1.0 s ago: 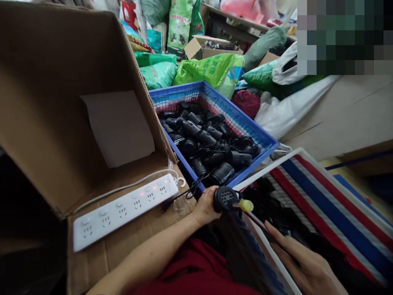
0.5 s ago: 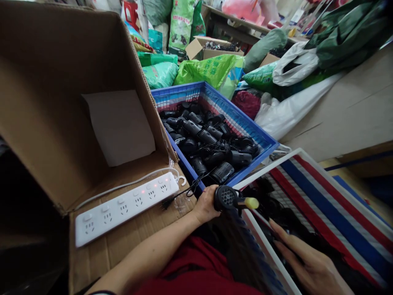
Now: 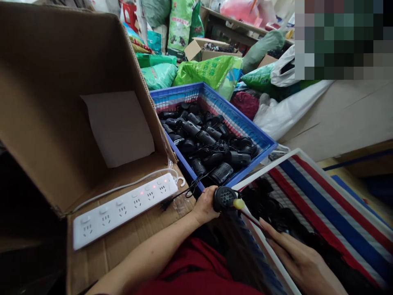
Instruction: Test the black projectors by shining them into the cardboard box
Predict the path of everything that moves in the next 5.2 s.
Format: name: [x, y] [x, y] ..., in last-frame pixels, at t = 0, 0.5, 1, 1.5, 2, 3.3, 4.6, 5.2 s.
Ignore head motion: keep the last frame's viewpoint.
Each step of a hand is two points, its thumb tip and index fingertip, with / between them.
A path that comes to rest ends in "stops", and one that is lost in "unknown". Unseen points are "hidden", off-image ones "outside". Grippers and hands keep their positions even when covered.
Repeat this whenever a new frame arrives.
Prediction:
black projector with cord: [225, 199] [225, 199] [225, 199] [225, 199] [224, 200] [225, 192] [215, 186] [214, 182]
small mallet with yellow tip: [253, 220] [248, 200] [247, 198] [250, 198] [252, 201] [264, 191] [263, 212] [259, 209]
left hand: [219, 211]/[220, 188] [220, 211]/[221, 189] [220, 211]/[221, 190] [218, 211]/[220, 189] [219, 211]/[221, 189] [228, 218]/[220, 180] [216, 182]/[212, 174] [213, 176]/[213, 172]
right hand: [275, 242]/[262, 221] [261, 216]/[253, 197] [258, 214]/[253, 196] [262, 220]/[257, 201] [265, 223]/[260, 204] [258, 209]/[260, 205] [268, 224]/[262, 213] [266, 223]/[259, 209]

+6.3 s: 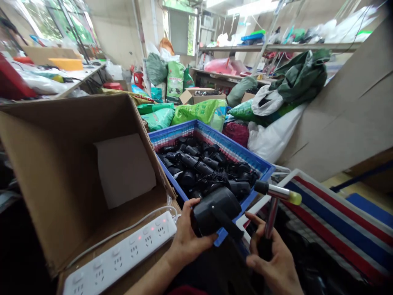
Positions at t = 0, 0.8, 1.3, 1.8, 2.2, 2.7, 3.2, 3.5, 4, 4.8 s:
black projector with cord: [215, 211] [219, 231] [249, 227] outside hidden hidden hidden hidden hidden hidden
small mallet with yellow tip: [271, 218] [244, 216] [267, 204] outside [312, 243] [218, 204] [203, 208] [203, 208] hidden hidden
black projector with cord: hidden hidden hidden hidden hidden hidden hidden hidden [230, 184] [190, 216]
left hand: [215, 236]/[200, 202] [216, 273]/[200, 220] [224, 259]/[217, 209] [216, 268]/[214, 230] [200, 265]/[200, 236] [194, 263]/[194, 236] [179, 257]/[181, 232] [167, 243]/[167, 227] [179, 227]/[178, 214] [207, 168]/[209, 179]
right hand: [244, 251]/[252, 229] [247, 230]/[237, 202] [278, 231]/[261, 213] outside [294, 225]/[299, 233] [226, 216]/[223, 213] [197, 185]/[197, 179] [203, 171]/[204, 171] [246, 151]/[248, 154] [222, 165]/[231, 145]

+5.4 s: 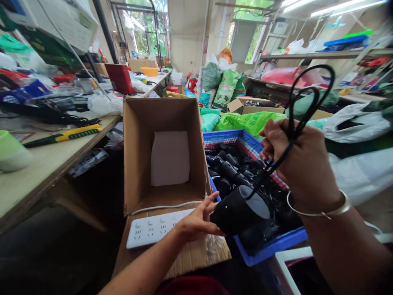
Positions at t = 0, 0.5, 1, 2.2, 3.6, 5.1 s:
black projector with cord: [241, 211] [220, 215] [206, 206] [168, 181] [175, 182] [175, 180]
left hand: [218, 228]/[221, 192] [200, 224]/[213, 217] [192, 209]/[193, 202] [154, 196]/[154, 186] [164, 194]/[161, 182] [161, 197]/[159, 183]
right hand: [262, 123]/[259, 141] [243, 223]/[220, 181] [203, 214]/[209, 185] [195, 213]/[198, 215] [194, 217]/[196, 219] [202, 219]/[204, 220]

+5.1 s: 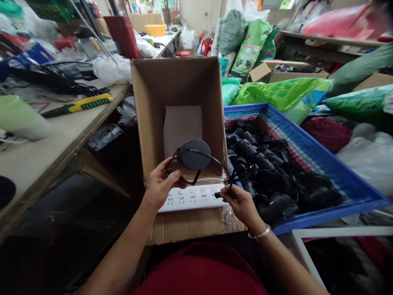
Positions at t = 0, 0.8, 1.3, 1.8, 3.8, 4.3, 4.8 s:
black projector with cord: [194, 156] [193, 157] [197, 158] [197, 163] hidden hidden hidden
right hand: [221, 195]/[223, 196] [217, 188]/[213, 190] [218, 193]/[213, 198] [217, 186]/[212, 187] unknown

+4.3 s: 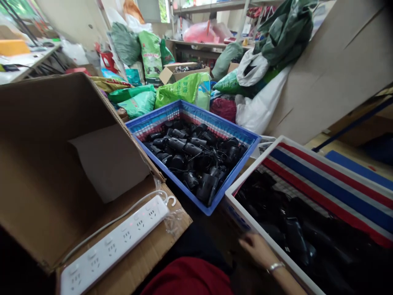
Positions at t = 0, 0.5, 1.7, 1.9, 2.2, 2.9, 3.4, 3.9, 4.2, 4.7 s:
black projector with cord: [206, 188] [208, 185] [193, 211] [169, 203] [84, 204] [85, 204] [78, 194] [84, 202] [86, 202] [96, 201]
right hand: [239, 239]/[244, 239] [209, 180]/[210, 175] [201, 194]/[203, 189] [202, 183]/[205, 184] [162, 195]/[166, 194] [141, 209]/[144, 209] [141, 213]/[146, 210] stops

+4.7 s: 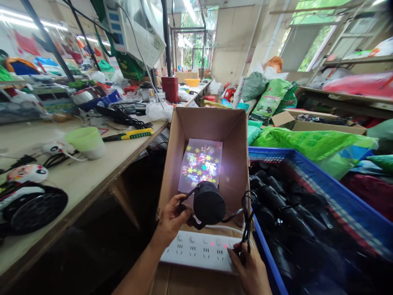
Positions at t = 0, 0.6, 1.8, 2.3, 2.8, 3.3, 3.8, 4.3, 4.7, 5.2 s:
black projector with cord: [208, 203] [210, 204] [242, 243] [240, 244] [244, 252] [260, 294] outside outside outside outside
left hand: [192, 209]/[188, 199] [191, 210]/[188, 200] [225, 262]/[229, 250] [219, 244]/[210, 232] [223, 249]/[216, 238] outside/[247, 252] outside/[267, 278] outside outside/[265, 285] outside
right hand: [230, 248]/[233, 250] [231, 249]/[233, 249] [245, 266]/[252, 237] [253, 262]/[252, 247] [270, 264]/[255, 247] [287, 294]/[269, 277] outside/[282, 294] outside outside outside

